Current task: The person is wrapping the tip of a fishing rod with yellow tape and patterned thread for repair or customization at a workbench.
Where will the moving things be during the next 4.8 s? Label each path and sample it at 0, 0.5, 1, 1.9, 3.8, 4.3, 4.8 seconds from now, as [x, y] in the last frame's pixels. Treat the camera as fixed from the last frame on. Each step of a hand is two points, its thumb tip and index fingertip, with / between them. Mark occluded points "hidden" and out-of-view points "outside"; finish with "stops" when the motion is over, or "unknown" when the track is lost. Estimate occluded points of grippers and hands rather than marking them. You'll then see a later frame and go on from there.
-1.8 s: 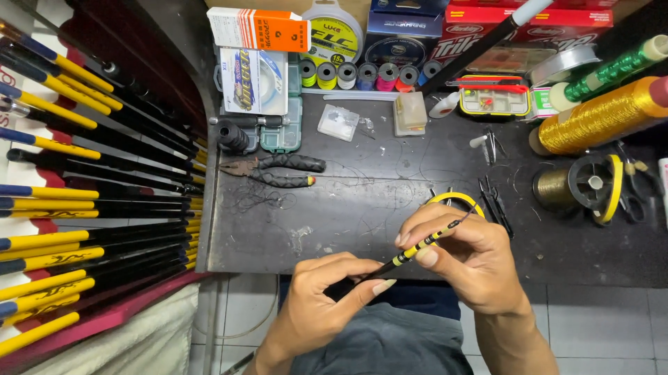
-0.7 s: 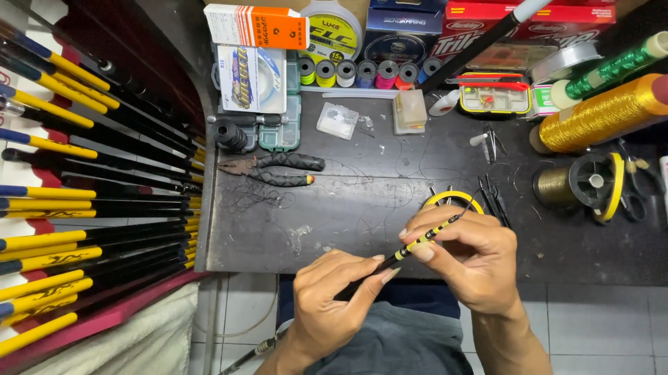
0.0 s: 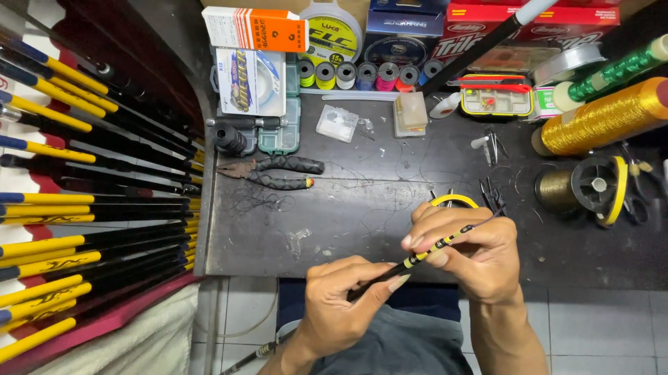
black fishing rod with yellow bands: [403, 267] [408, 261] [407, 266] [402, 249] [419, 208] [382, 249] [409, 248]
left hand: [399, 279]/[398, 269] [389, 268]/[406, 260] [401, 277]/[401, 270] [395, 260]/[389, 253] [325, 305]/[327, 293] [352, 286]/[353, 270] [362, 311]/[349, 290]
right hand: [427, 257]/[417, 252] [440, 247]/[422, 240] [433, 254]/[426, 250] [422, 235]/[422, 237] [626, 45]/[639, 68] [406, 234]/[410, 218] [439, 230]/[445, 216]

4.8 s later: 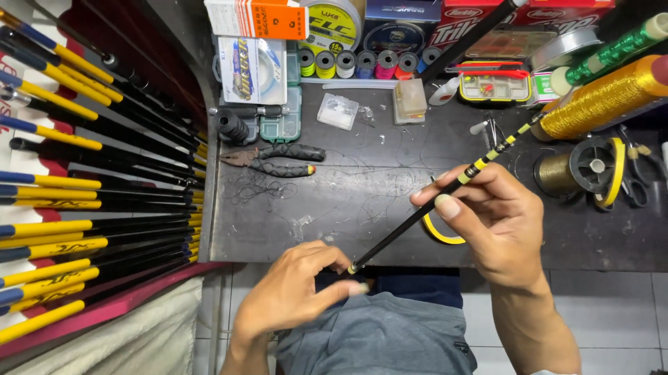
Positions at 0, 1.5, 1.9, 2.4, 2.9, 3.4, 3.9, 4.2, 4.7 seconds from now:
black fishing rod with yellow bands: [409, 222] [431, 170] [439, 176] [441, 172] [438, 168] [427, 197] [441, 201] [445, 206] [449, 206]
yellow tape roll: [449, 221] [506, 197] [489, 183] [483, 174] [495, 183] [511, 173] [508, 174] [506, 176] [494, 176]
left hand: [364, 286]/[351, 267] [424, 191]/[419, 162] [427, 191]/[433, 168] [417, 188]/[439, 171] [423, 193]/[432, 163] [439, 217]/[429, 179] [437, 216]/[446, 213] [440, 218]/[446, 223] [444, 215]/[458, 222]
right hand: [438, 201]/[443, 188] [530, 239]/[521, 221] [504, 221]/[488, 203] [489, 212]/[478, 192] [499, 217]/[488, 200] [492, 183]/[538, 235] [488, 190]/[538, 242] [485, 193]/[535, 246] [496, 204]/[492, 229]

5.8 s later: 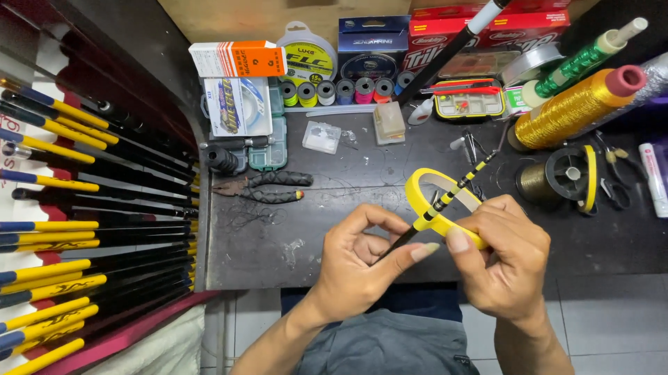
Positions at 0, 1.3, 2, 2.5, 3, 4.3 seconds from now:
black fishing rod with yellow bands: [409, 234] [395, 246] [362, 285] [359, 280] [362, 280] [394, 250]
yellow tape roll: [448, 208] [403, 206] [378, 251] [375, 250] [377, 250] [401, 231]
left hand: [425, 256]/[410, 231] [339, 313]/[343, 306] [364, 297]/[359, 285] [365, 282]/[350, 277] [368, 283]/[353, 278] [405, 266]/[397, 259]
right hand: [456, 233]/[453, 247] [433, 209]/[418, 202] [392, 266]/[381, 254] [387, 260]/[381, 250] [389, 263]/[383, 252] [418, 239]/[420, 232]

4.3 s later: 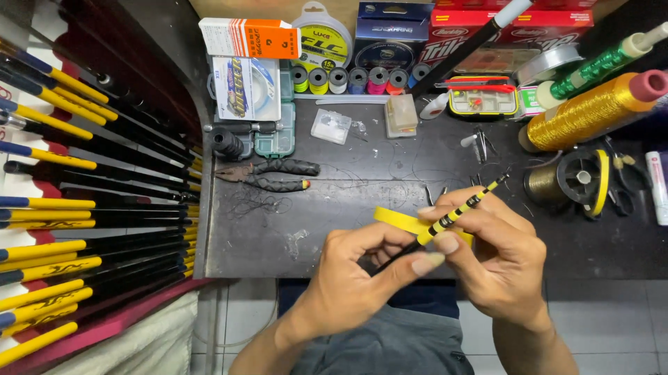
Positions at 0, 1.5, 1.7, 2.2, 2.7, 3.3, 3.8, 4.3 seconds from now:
black fishing rod with yellow bands: [413, 246] [384, 231] [383, 231] [383, 231] [393, 234] [399, 238] [365, 221] [376, 221]
yellow tape roll: [421, 226] [414, 220] [415, 221] [414, 221] [421, 218] [415, 215] [389, 208] [398, 211]
black thread snips: [479, 182] [486, 195] [488, 195] [505, 206] [502, 218] [443, 228] [447, 214] [418, 229]
left hand: [425, 262]/[415, 255] [408, 229]/[402, 226] [409, 229]/[402, 226] [408, 229]/[403, 224] [418, 233]/[410, 226] [413, 241]/[419, 231] [390, 217]/[381, 215] [399, 217]/[392, 216]
right hand: [440, 236]/[441, 228] [482, 205]/[500, 211] [481, 203]/[500, 200] [505, 194]/[520, 212] [498, 234]/[492, 198] [437, 245]/[495, 236] [440, 230]/[446, 207] [442, 228]/[423, 202]

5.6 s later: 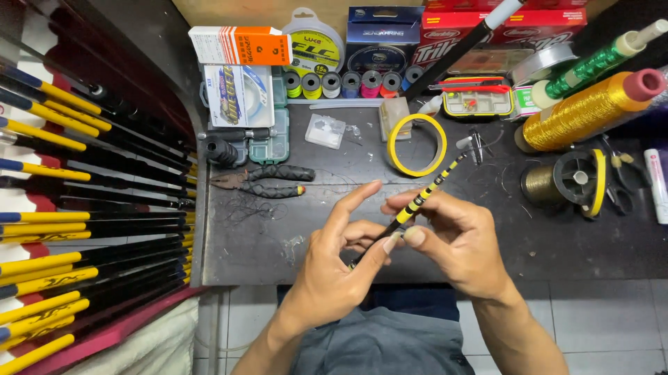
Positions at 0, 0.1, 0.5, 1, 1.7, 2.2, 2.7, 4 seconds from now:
black fishing rod with yellow bands: [394, 226] [403, 234] [411, 249] [394, 274] [380, 289] [383, 289] [380, 279] [383, 274]
left hand: [391, 244]/[379, 184] [397, 250]/[391, 189] [378, 282]/[380, 231] [380, 303]/[379, 288] [374, 301]/[390, 286] [371, 299]/[392, 303] [375, 290]/[387, 276] [385, 282]/[387, 268]
right hand: [411, 230]/[402, 206] [408, 230]/[394, 220] [431, 234]/[423, 226] [417, 264]/[413, 248] [409, 275]/[396, 266] [412, 273]/[394, 266] [404, 262]/[394, 253] [411, 256]/[400, 244]

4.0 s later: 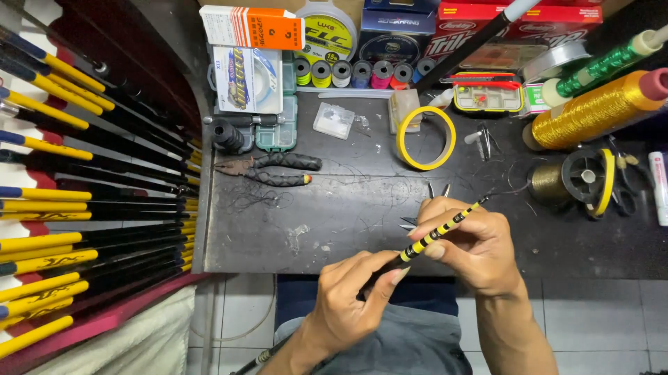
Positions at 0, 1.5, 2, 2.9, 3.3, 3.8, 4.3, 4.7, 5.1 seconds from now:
black fishing rod with yellow bands: [395, 262] [385, 243] [387, 247] [389, 249] [389, 250] [392, 249] [373, 236] [381, 238] [398, 230]
left hand: [396, 270]/[398, 257] [381, 256]/[387, 226] [382, 257]/[399, 229] [384, 258]/[402, 237] [397, 259]/[394, 234] [399, 262]/[393, 232] [323, 257]/[332, 233] [278, 301]/[296, 281] [301, 350]/[291, 314]
right hand: [424, 245]/[412, 233] [417, 228]/[415, 228] [415, 232]/[418, 232] [417, 235]/[420, 233] [427, 235]/[421, 227] [420, 242]/[421, 231] [391, 223]/[385, 214] [444, 182]/[435, 169] [535, 112]/[521, 105]

